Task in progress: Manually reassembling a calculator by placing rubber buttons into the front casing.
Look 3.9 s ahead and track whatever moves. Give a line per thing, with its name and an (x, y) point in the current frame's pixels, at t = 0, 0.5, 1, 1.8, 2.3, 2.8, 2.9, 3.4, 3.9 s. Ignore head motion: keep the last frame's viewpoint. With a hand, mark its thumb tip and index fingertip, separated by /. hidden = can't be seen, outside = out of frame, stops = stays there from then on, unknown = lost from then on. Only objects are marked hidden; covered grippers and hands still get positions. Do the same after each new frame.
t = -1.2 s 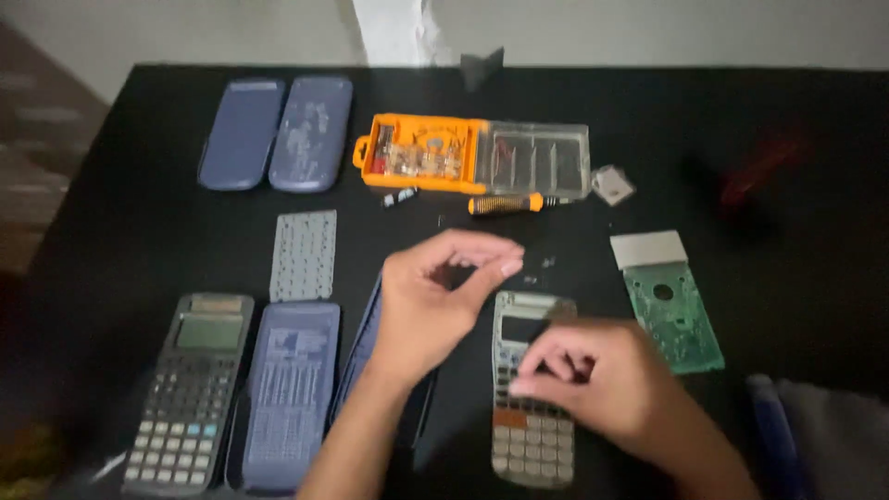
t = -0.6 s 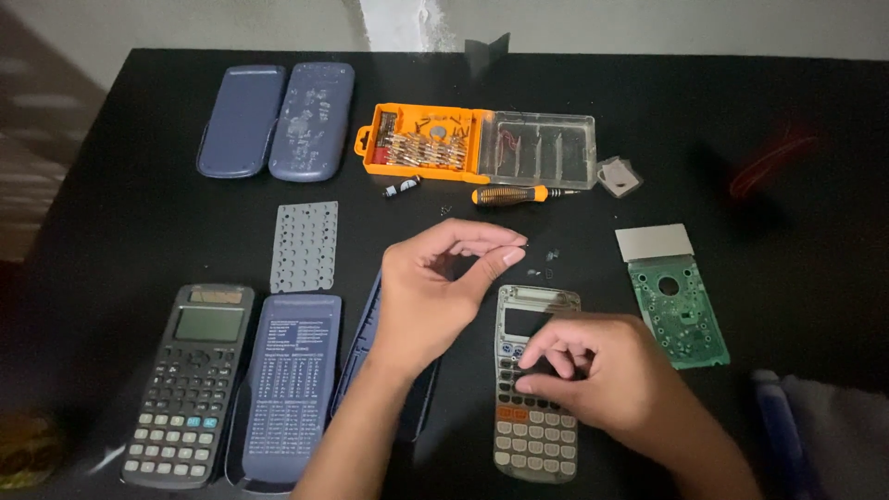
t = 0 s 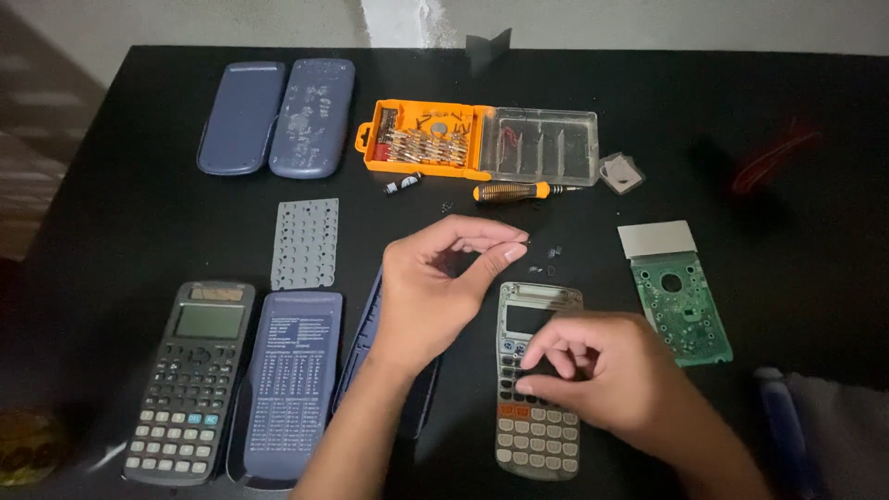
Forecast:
small black rubber button: (528, 242) (527, 243) (527, 243) (557, 297) (561, 299) (516, 362) (512, 372) (505, 388) (506, 381)
left hand: (520, 248)/(520, 235) (521, 249)/(520, 236) (520, 249)/(520, 236) (552, 294)/(554, 288) (554, 308)/(552, 288) (501, 269)/(536, 246) (495, 292)/(546, 258) (483, 304)/(545, 254) (483, 301)/(539, 254)
right hand: (517, 388)/(528, 375) (520, 382)/(530, 374) (519, 390)/(528, 373) (550, 323)/(554, 324) (560, 315)/(557, 296) (521, 362)/(515, 362) (516, 371)/(509, 372) (511, 388)/(510, 388) (513, 383)/(511, 378)

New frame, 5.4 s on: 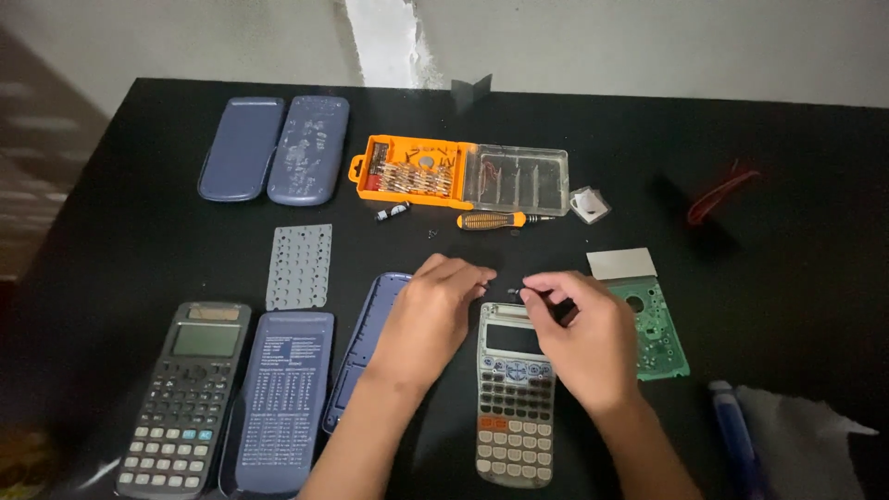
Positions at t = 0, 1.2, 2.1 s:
small dark rubber button: (525, 289) (528, 290) (550, 287)
right hand: (529, 294)/(528, 282) (531, 298)/(531, 281) (557, 298)/(563, 276)

